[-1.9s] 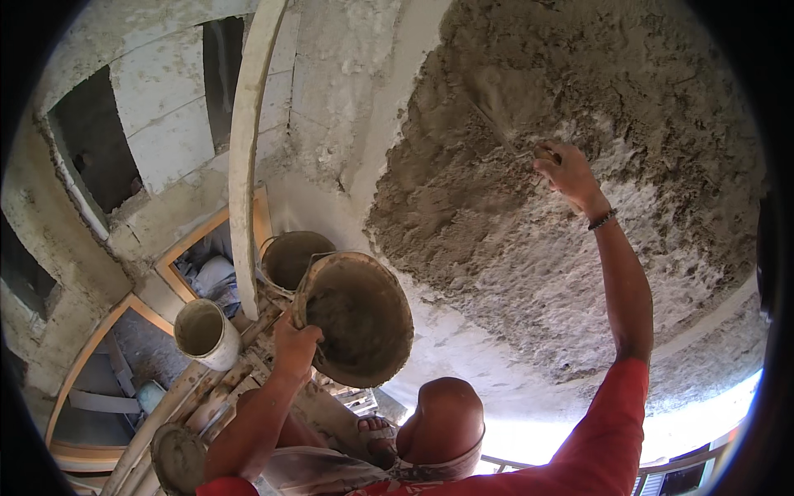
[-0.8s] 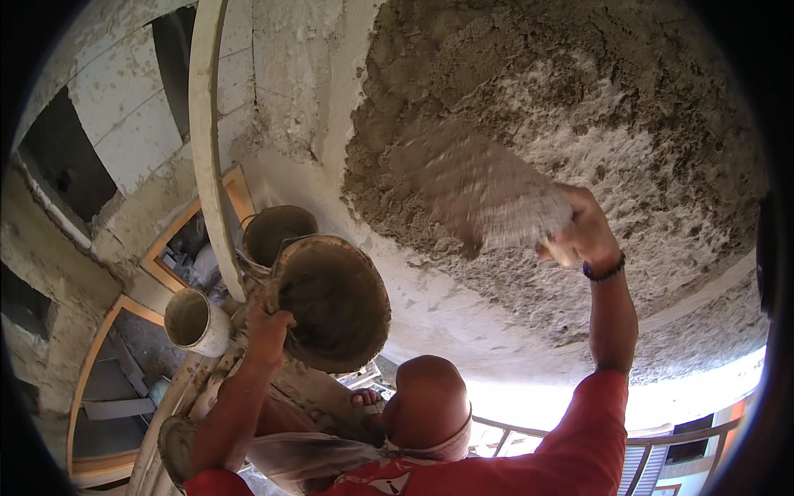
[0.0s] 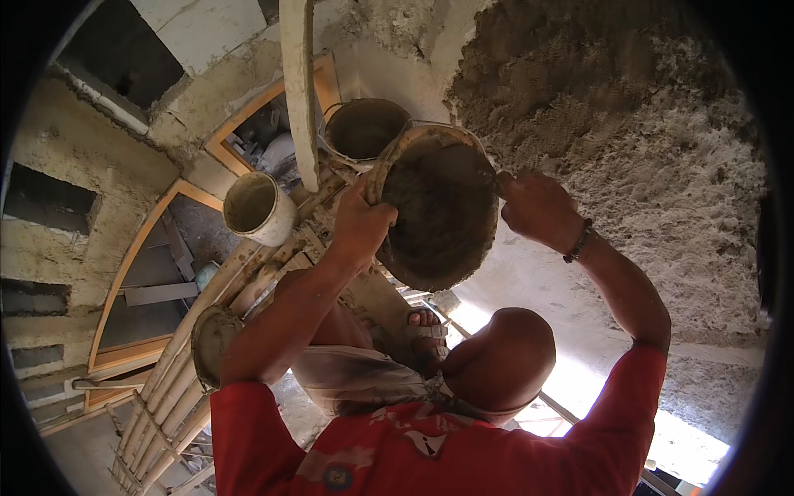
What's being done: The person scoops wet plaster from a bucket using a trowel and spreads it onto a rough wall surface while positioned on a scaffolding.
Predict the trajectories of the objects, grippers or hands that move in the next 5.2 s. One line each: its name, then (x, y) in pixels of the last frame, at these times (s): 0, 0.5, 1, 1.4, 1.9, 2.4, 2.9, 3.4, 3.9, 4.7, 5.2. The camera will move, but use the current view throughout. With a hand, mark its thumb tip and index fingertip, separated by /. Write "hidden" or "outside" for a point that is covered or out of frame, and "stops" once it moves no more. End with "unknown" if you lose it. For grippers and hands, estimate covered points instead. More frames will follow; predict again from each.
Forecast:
metal trowel with wooden handle: (465, 169) (440, 226) (489, 205) (488, 249) (505, 256) (514, 258) (595, 214) (543, 257) (540, 226) (556, 198) (521, 280)
plaster-coated bucket with wire handle: (433, 207) (429, 205) (464, 215) (504, 228) (516, 250) (489, 244) (495, 242) (492, 252) (476, 265) (474, 267) (472, 269)
left hand: (392, 214)/(394, 179) (387, 209)/(395, 175) (425, 209)/(435, 183) (479, 216)/(489, 191) (482, 250)/(490, 226) (460, 255)/(457, 235) (463, 253)/(462, 233) (467, 260)/(467, 232) (453, 274)/(450, 250) (450, 276)/(448, 253) (448, 277)/(443, 254)
right hand: (511, 208)/(504, 192) (492, 235)/(479, 215) (536, 241)/(524, 224) (519, 273)/(518, 263) (523, 289)/(528, 274) (538, 295)/(543, 278) (611, 236)/(609, 224) (562, 284)/(562, 275) (559, 241)/(560, 240) (569, 228)/(572, 217) (574, 295)/(571, 276)

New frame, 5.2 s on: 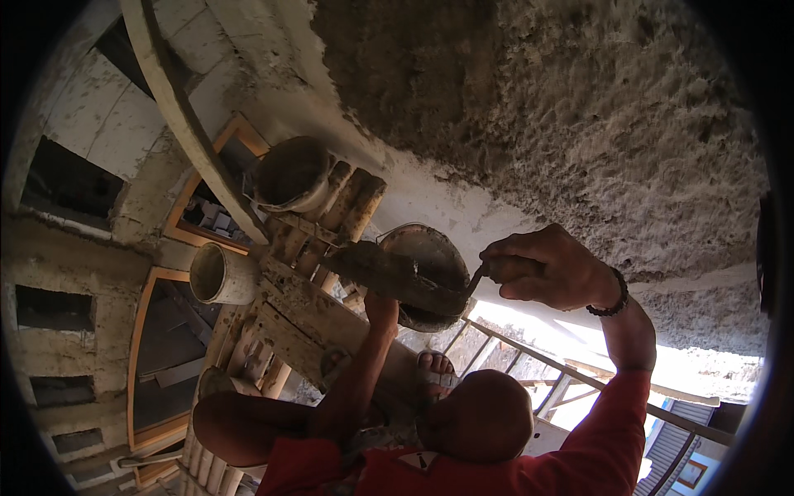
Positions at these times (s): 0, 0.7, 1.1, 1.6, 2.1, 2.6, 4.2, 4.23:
metal trowel with wooden handle: (422, 283) (481, 250) (464, 251) (448, 248) (472, 223) (523, 159) (449, 262) (447, 257)
plaster-coated bucket with wire handle: (421, 275) (438, 272) (457, 250) (454, 238) (440, 225) (409, 244) (447, 227) (445, 223)
left hand: (395, 292)/(386, 269) (412, 284)/(407, 258) (427, 264)/(422, 227) (413, 258)/(408, 220) (396, 251)/(388, 218) (368, 269)/(359, 242) (425, 248)/(406, 214) (421, 248)/(403, 215)
right hand: (503, 279)/(494, 256) (516, 269)/(514, 259) (502, 268)/(500, 259) (484, 283)/(485, 260) (521, 275)/(525, 243) (569, 192)/(562, 172) (463, 280)/(461, 256) (463, 278)/(462, 255)

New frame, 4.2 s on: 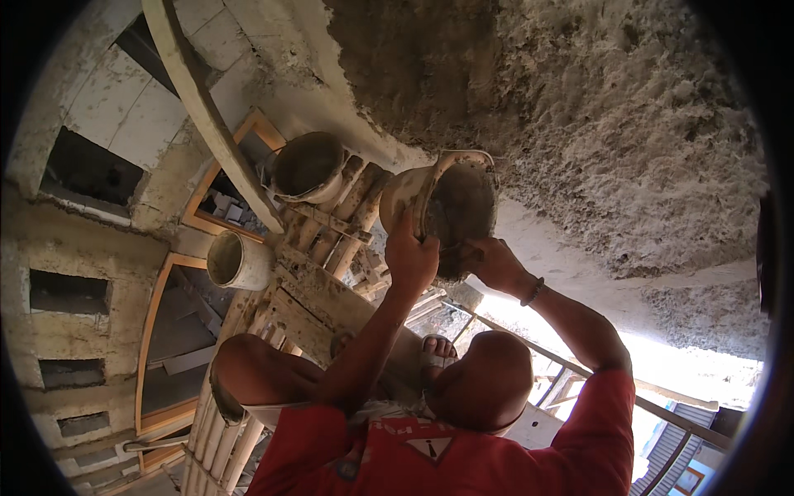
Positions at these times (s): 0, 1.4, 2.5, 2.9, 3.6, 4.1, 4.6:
metal trowel with wooden handle: (449, 246) (515, 180) (470, 96) (350, 174) (458, 234) (426, 191) (429, 204)
plaster-coated bucket with wire handle: (447, 213) (408, 216) (408, 233) (420, 241) (414, 216) (424, 187) (423, 191)
left hand: (425, 235)/(409, 206) (371, 240)/(361, 215) (383, 250)/(374, 229) (376, 250)/(368, 229) (385, 242)/(377, 220) (383, 226)/(379, 193) (378, 218)/(377, 186)
right hand: (464, 265)/(463, 243) (557, 212)/(559, 195) (532, 136)/(533, 109) (561, 193)/(519, 76) (500, 259)/(498, 257) (443, 223)/(439, 198) (470, 216)/(455, 201)

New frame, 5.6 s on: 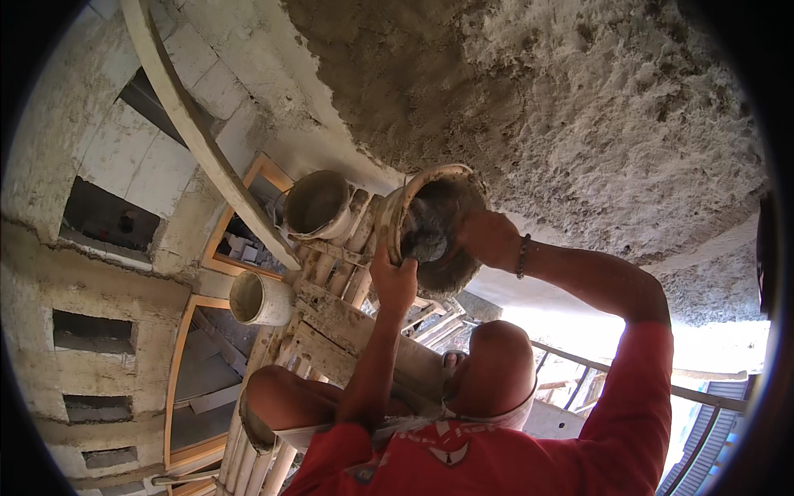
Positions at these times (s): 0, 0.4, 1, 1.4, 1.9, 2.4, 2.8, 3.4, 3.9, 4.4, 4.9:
metal trowel with wooden handle: (432, 238) (440, 244) (462, 273) (458, 266) (477, 257) (498, 265) (548, 218) (503, 209) (511, 203) (560, 165) (469, 271)
plaster-coated bucket with wire handle: (434, 229) (437, 233) (454, 249) (466, 250) (464, 248) (468, 260) (460, 260) (441, 277) (449, 276) (451, 287) (446, 255)
left hand: (407, 260)/(399, 235) (417, 257)/(404, 237) (447, 276)/(436, 250) (441, 278)/(430, 251) (435, 270)/(430, 252) (446, 280)/(440, 267) (436, 285)/(430, 271) (419, 300)/(411, 288) (426, 296)/(418, 286) (428, 307)/(421, 295) (424, 288)/(415, 270)
right hand: (469, 247)/(472, 244) (481, 227)/(478, 215) (480, 291)/(475, 277) (484, 299)/(484, 282) (509, 293)/(511, 274) (547, 264)/(541, 253) (584, 247)/(580, 232) (532, 228)/(529, 219) (554, 228)/(550, 206) (590, 205)/(589, 182) (495, 290)/(489, 290)

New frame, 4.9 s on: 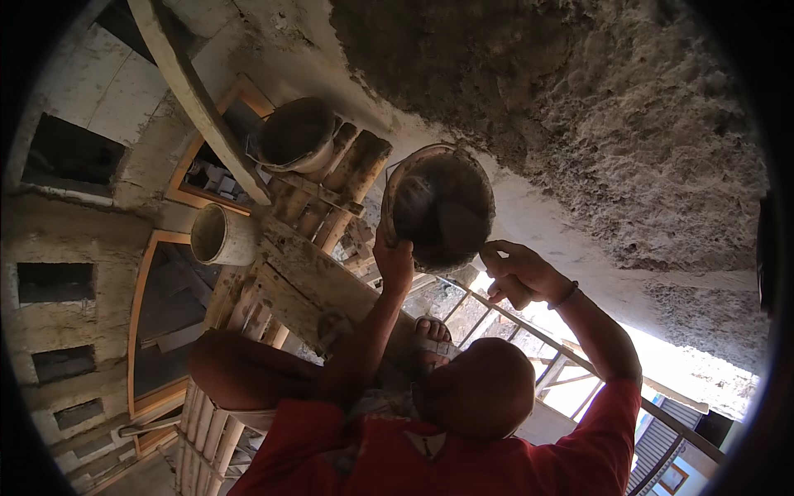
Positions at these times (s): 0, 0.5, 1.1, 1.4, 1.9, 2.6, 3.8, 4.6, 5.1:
metal trowel with wooden handle: (463, 232) (429, 197) (426, 184) (432, 188) (421, 167) (419, 173) (415, 177) (437, 271) (603, 74)
plaster-coated bucket with wire handle: (438, 208) (431, 174) (436, 185) (439, 185) (437, 172) (417, 164) (406, 156) (390, 173) (397, 192)
left hand: (407, 243)/(399, 220) (388, 204)/(385, 182) (390, 202)/(389, 173) (391, 201)/(388, 173) (391, 193)/(388, 166) (380, 199)/(364, 168) (364, 199)/(358, 178) (340, 214)/(342, 202) (358, 223)/(352, 204)
right hand: (490, 260)/(483, 258) (452, 230)/(442, 211) (476, 212)/(459, 190) (481, 213)/(468, 200) (467, 212)/(453, 191) (475, 202)/(474, 195) (467, 218)/(455, 200) (617, 292)/(584, 189) (640, 137)/(637, 112)

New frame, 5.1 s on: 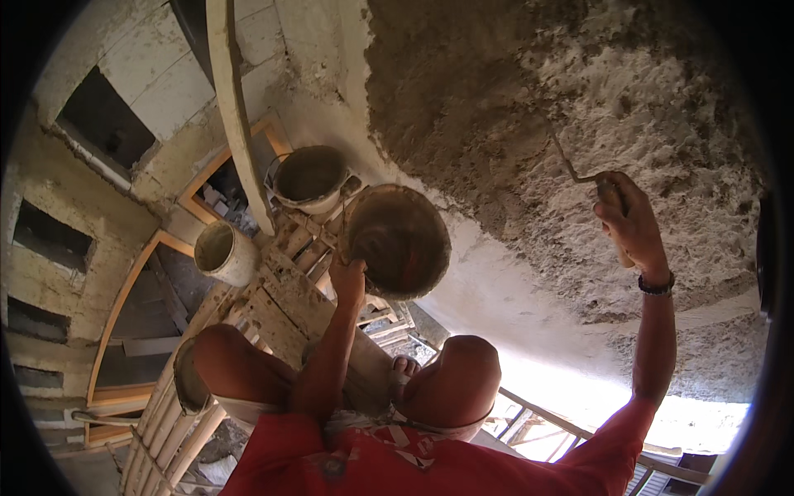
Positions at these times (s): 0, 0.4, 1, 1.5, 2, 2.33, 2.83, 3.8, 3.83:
metal trowel with wooden handle: (566, 161) (465, 225) (401, 248) (349, 270) (396, 288) (434, 317) (473, 361) (384, 265) (385, 264)
plaster-coated bucket with wire handle: (393, 242) (361, 209) (125, 297) (215, 484) (264, 468) hidden hidden hidden hidden
plaster-coated bucket with wire handle: (310, 179) (310, 179) (310, 179) (310, 179) (310, 179) (310, 179) (313, 178) (393, 259) (394, 259)
left hand: (357, 263)/(354, 246) (328, 226)/(322, 211) (116, 359)/(113, 352) outside (210, 437)/(193, 451) (309, 224)/(296, 228) (321, 194)/(323, 197) (369, 272)/(367, 269) (370, 271)/(369, 268)
right hand: (587, 206)/(590, 188) (496, 260)/(497, 248) (437, 270)/(437, 262) (392, 279)/(392, 273) (426, 304)/(426, 297) (456, 343)/(460, 341) (482, 370)/(489, 371) (412, 299)/(406, 289) (417, 302)/(409, 290)

